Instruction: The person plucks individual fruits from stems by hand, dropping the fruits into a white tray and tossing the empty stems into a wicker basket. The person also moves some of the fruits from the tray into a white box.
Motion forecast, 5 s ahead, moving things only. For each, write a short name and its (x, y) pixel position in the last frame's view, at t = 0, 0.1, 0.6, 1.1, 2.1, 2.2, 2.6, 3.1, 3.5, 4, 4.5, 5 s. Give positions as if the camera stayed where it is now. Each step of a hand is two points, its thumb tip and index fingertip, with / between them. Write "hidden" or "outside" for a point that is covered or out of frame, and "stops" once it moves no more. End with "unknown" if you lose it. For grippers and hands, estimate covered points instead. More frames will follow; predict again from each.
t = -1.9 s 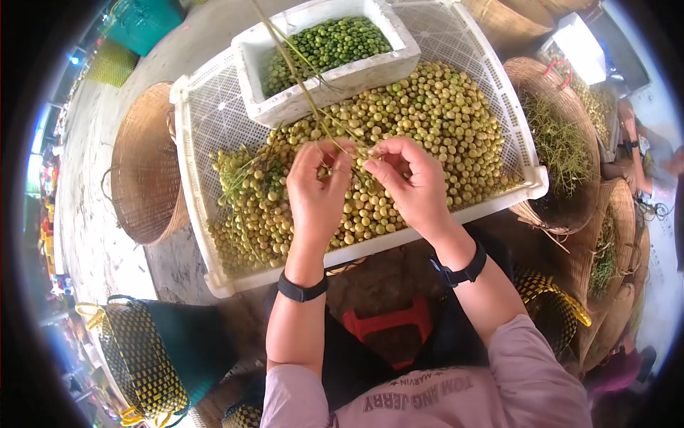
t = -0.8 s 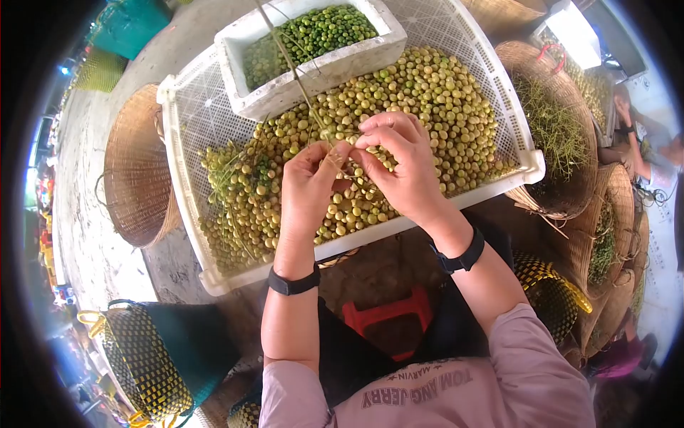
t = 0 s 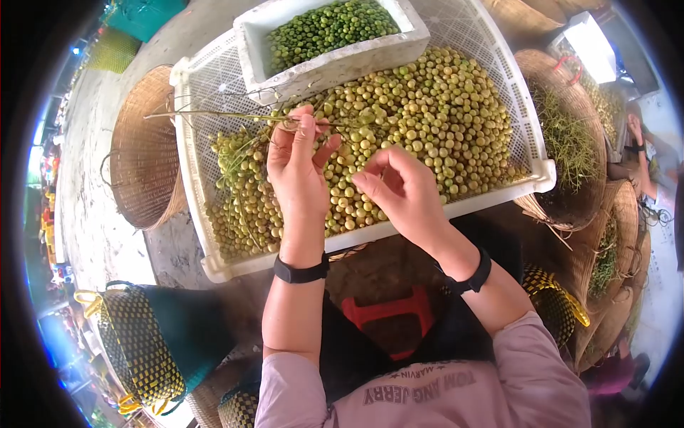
long, nearly bare fruit stem: (267, 118) (273, 116) (274, 117) (275, 120) (274, 110) (271, 111) (269, 111) (247, 118) (253, 117) (257, 117) (294, 108) (250, 117)
left hand: (303, 121)/(307, 111) (319, 121)/(322, 112) (312, 122)/(316, 112) (304, 121)/(307, 110) (298, 125)/(307, 107) (294, 123)/(301, 106) (295, 122)/(301, 103) (275, 121)/(279, 105) (304, 120)/(306, 105) (277, 129)/(284, 111) (317, 131)/(331, 117) (295, 124)/(298, 108)
right hand: (357, 181)/(370, 178) (356, 169)/(367, 167) (367, 162)/(369, 156) (353, 169)/(351, 165) (377, 141)/(369, 148) (379, 141)/(371, 149) (365, 151)/(354, 151) (375, 152)/(365, 153) (354, 156)/(355, 157) (374, 146)/(366, 142) (369, 144)/(364, 143) (361, 157)/(356, 163)

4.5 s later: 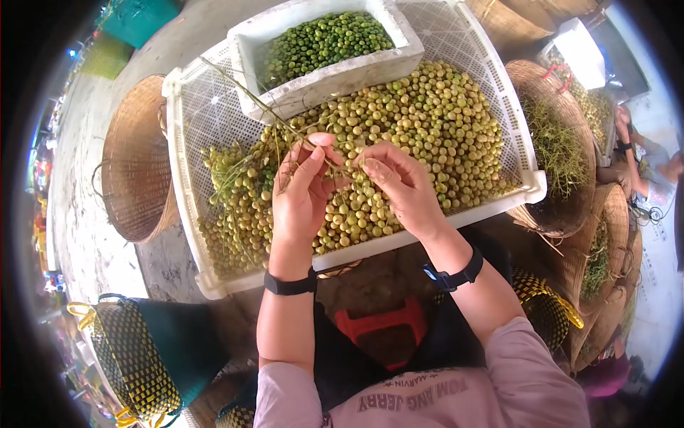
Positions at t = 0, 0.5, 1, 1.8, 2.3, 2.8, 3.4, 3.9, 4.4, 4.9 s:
long, nearly bare fruit stem: (291, 128) (247, 137) (247, 141) (232, 159) (175, 192) (221, 191) hidden hidden hidden hidden
stem with a full cluster of yellow-green fruits: (232, 172) (232, 172) (232, 172) (232, 172) (232, 172) (232, 172) (240, 166) (196, 167) (277, 165) (324, 193)
left hand: (314, 152)/(328, 137) (292, 144)/(295, 127) (291, 147)/(294, 130) (284, 161)/(284, 141) (216, 190)/(215, 170) (260, 200)/(268, 183) (224, 201)/(199, 178) (131, 181)/(140, 160) (181, 163)/(207, 135) (291, 150)/(321, 146)
right hand: (366, 165)/(361, 163) (358, 177)/(352, 183) (354, 174)/(346, 177) (355, 179)/(348, 188) (338, 207)/(321, 207) (332, 54)/(354, 55) (580, 125)/(594, 117) (559, 187)/(561, 158) (362, 198)/(363, 175) (385, 155)/(370, 152)

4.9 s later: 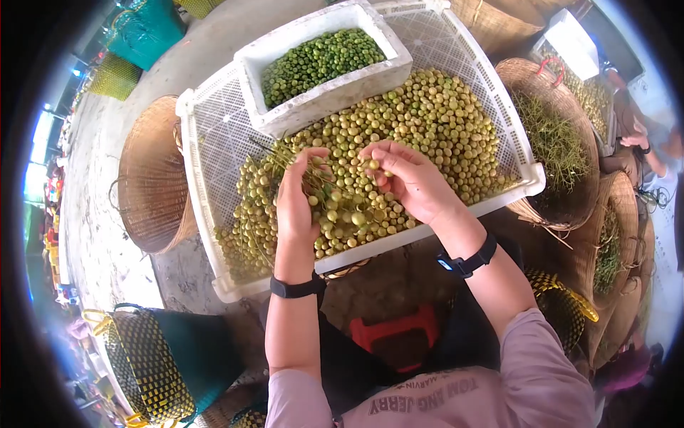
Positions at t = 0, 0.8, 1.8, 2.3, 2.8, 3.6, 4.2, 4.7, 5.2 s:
stem with a full cluster of yellow-green fruits: (331, 199) (335, 203) (333, 189) (342, 188) (343, 196) (333, 181) (331, 177) stops
left hand: (296, 156)/(322, 152) (306, 150)/(323, 146) (288, 144)/(303, 138) (304, 141)/(319, 133) (306, 141)/(323, 134) (283, 147)/(293, 134) stops
right hand: (378, 155)/(365, 155) (371, 156)/(366, 167) (403, 126)/(394, 125) (365, 148)/(374, 143) (375, 140)/(377, 147) (359, 163)/(351, 161) (358, 157)/(352, 157) (355, 173)/(360, 165) (352, 173)/(362, 161)

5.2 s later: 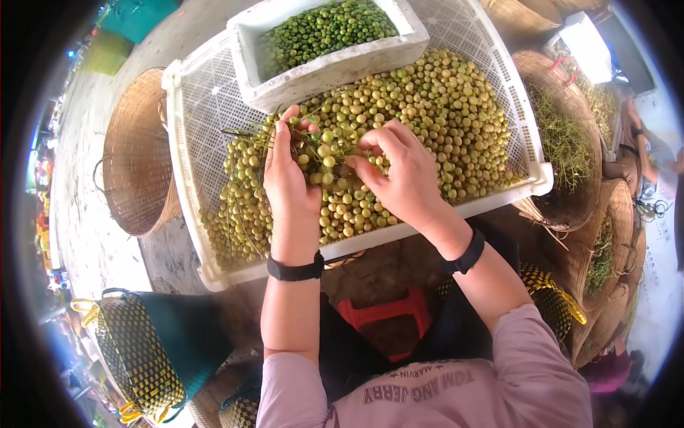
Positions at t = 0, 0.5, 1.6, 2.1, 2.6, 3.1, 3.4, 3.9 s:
stem with a full cluster of yellow-green fruits: (327, 154) (301, 156) (299, 163) (291, 158) (295, 167) (281, 155) (295, 158) (300, 167)
left hand: (279, 125)/(294, 110) (254, 134)/(265, 113) (244, 131)/(254, 116) (235, 132)/(244, 115) (242, 128)/(253, 111) (228, 143)/(235, 124) (242, 136)/(252, 116) (258, 132)/(271, 119)
right hand: (356, 159)/(369, 147) (383, 136)/(375, 151) (366, 149)/(351, 157) (395, 133)/(382, 147) (362, 166)/(352, 175) (376, 151)/(366, 158) (349, 160)/(346, 174) (370, 139)/(361, 147)

